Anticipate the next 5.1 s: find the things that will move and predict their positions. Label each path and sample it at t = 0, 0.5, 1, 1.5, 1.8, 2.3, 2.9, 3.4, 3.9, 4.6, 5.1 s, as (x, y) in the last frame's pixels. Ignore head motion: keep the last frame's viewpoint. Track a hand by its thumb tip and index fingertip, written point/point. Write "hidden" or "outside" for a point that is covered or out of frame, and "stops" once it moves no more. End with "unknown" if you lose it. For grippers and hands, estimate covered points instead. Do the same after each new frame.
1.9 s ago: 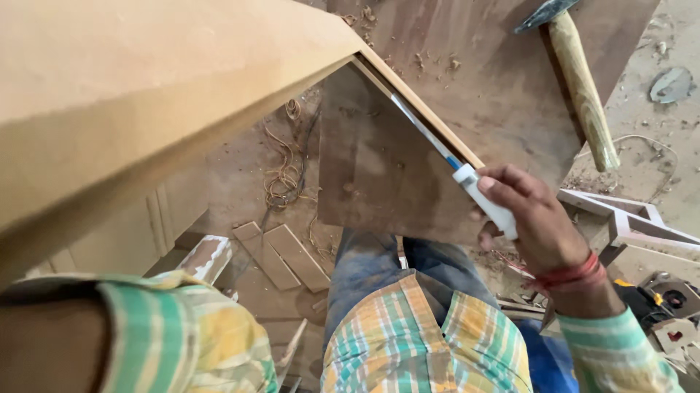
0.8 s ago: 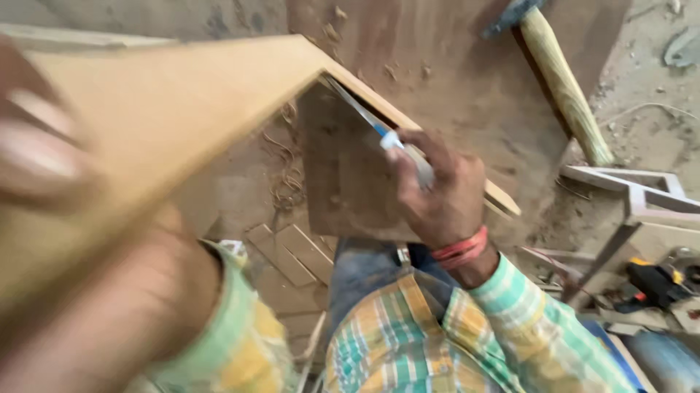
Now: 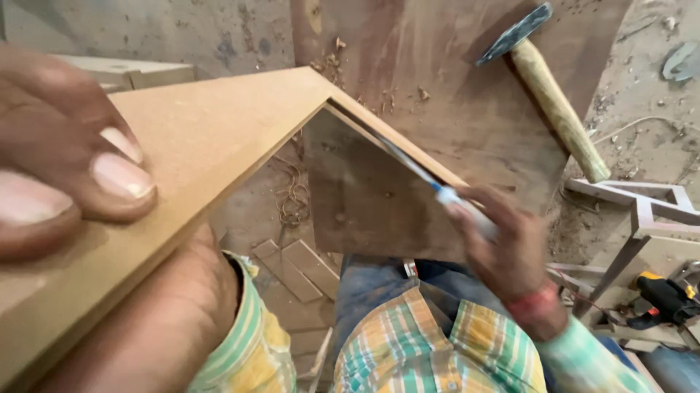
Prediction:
L-shaped grooved wooden frame: (282, 100) (297, 101) (294, 99) (296, 109) (295, 106) (278, 102) (280, 102) (275, 103) (277, 108) (259, 111) (265, 113)
chisel with white handle and blue collar: (441, 190) (444, 196) (455, 206) (415, 178) (451, 196) (397, 192) (435, 189) (402, 161) (427, 176) (418, 183) (406, 177)
left hand: (22, 111)/outside (17, 142)/outside (43, 178)/(17, 143) (31, 205)/(13, 171) (25, 213)/(10, 177) (35, 205)/(32, 173) (52, 192)/(56, 159) (48, 193)/(36, 161) (85, 214)/(10, 183) (160, 267)/(113, 228) (116, 320)/(24, 276)
right hand: (454, 206)/(457, 188) (441, 212)/(450, 190) (447, 210)/(455, 191) (419, 195)/(426, 179) (432, 198)/(441, 177) (428, 221)/(417, 195) (435, 201)/(444, 179) (414, 187)/(409, 170) (436, 198)/(444, 178) (414, 189)/(416, 168) (400, 178)/(404, 157)

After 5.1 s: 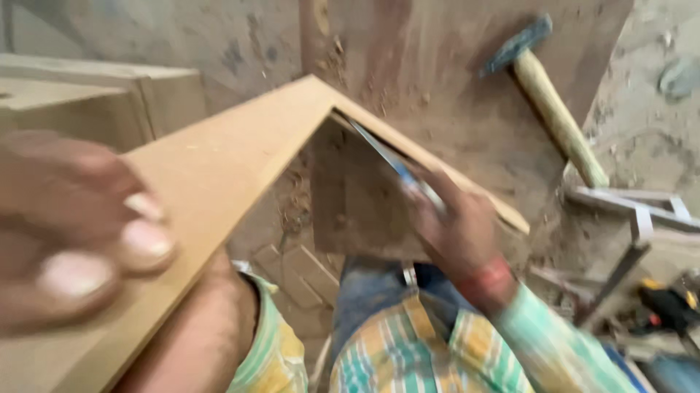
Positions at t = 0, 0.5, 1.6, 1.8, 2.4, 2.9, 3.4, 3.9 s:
L-shaped grooved wooden frame: (289, 114) (289, 108) (290, 105) (294, 105) (280, 98) (286, 72) (278, 93) (294, 91)
chisel with white handle and blue collar: (407, 178) (390, 163) (402, 167) (411, 173) (439, 193) (386, 158) (400, 158) (391, 157)
left hand: (162, 287)/(86, 247) outside/(98, 245) outside/(82, 252) outside/(97, 257) (138, 314)/(102, 267) (275, 207)/(101, 197) (198, 268)/(45, 279) (122, 359)/(79, 275)
right hand: (400, 179)/(404, 159) (396, 190)/(399, 174) (406, 172)/(409, 156) (423, 188)/(427, 174) (430, 206)/(436, 185) (394, 177)/(402, 157) (396, 179)/(406, 159) (408, 188)/(412, 167)

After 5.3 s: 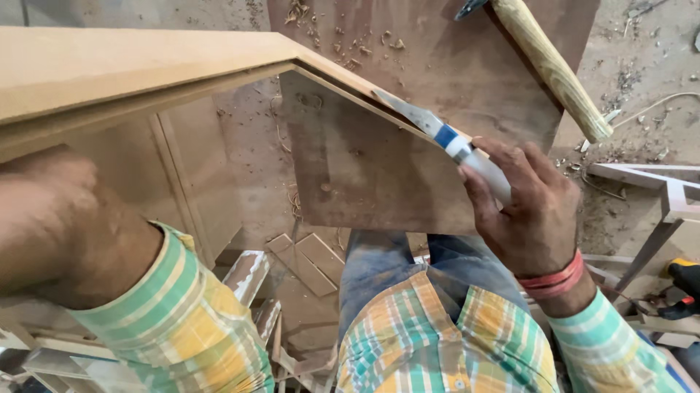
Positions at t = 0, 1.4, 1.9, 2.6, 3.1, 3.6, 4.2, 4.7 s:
L-shaped grooved wooden frame: (243, 52) hidden (344, 60) (222, 58) (230, 38) (236, 23) (195, 17) (186, 26)
chisel with white handle and blue collar: (451, 141) hidden hidden (291, 60) (269, 69) (254, 75) (262, 57) (203, 78)
hammer with wooden handle: (538, 49) (538, 49) (538, 49) (538, 49) (538, 49) (521, 14) (381, 136) (370, 128)

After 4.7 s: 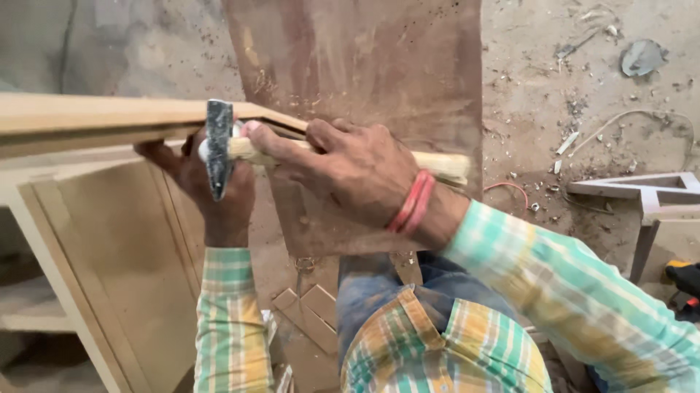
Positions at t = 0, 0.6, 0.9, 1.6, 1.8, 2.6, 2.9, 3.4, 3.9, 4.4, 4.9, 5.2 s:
L-shaped grooved wooden frame: (191, 114) (195, 111) (209, 106) (236, 114) (220, 115) (223, 123) (225, 125) (234, 112) (235, 115) (205, 114) (247, 110) (231, 115)
chisel with white handle and blue collar: (205, 147) (227, 134) (234, 127) (227, 160) (231, 168) (255, 141) (246, 148) (234, 142) (235, 129) (249, 158) (214, 153) (246, 129)
hammer with wooden handle: (295, 154) (342, 111) (401, 123) (397, 150) (386, 155) (386, 147) stops
left hand: (256, 129)/(231, 112) (251, 121)/(229, 112) (249, 134)/(226, 124) (264, 125)/(243, 141) (277, 133)/(258, 128) (259, 145)/(255, 155) (215, 136)/(217, 152) (209, 105)/(206, 115) (227, 103)/(169, 78) (268, 89)/(250, 90) (234, 91)/(229, 105) (203, 112)/(215, 119)
right hand: (272, 160)/(216, 115) (338, 131)/(364, 112) (371, 152)/(410, 127) (368, 169)/(388, 141) (369, 173)/(382, 148) (367, 172)/(381, 148) (372, 174)/(380, 148) (374, 163)/(387, 139) (374, 165)/(386, 140) (369, 163)/(383, 139) (368, 163)/(382, 136) (368, 163)/(388, 142)

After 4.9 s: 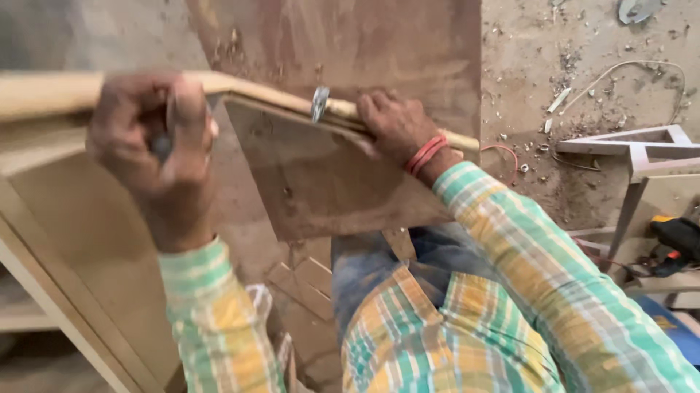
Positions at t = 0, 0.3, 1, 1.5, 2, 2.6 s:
L-shaped grooved wooden frame: (208, 82) (191, 89) (191, 84) (198, 102) (197, 101) (201, 96)
chisel with white handle and blue collar: (164, 143) (204, 108) (187, 165) (206, 135) (233, 172) (223, 175)
left hand: (176, 65)/(176, 82) (147, 92)/(166, 98) (59, 219)/(88, 197) (134, 147)/(160, 149) (242, 137)/(220, 135) (260, 122)/(253, 104)
right hand: (349, 135)/(363, 105) (349, 135)/(370, 111) (351, 132)/(367, 106) (355, 143)/(368, 118) (352, 144)/(366, 119) (357, 140)/(367, 111)

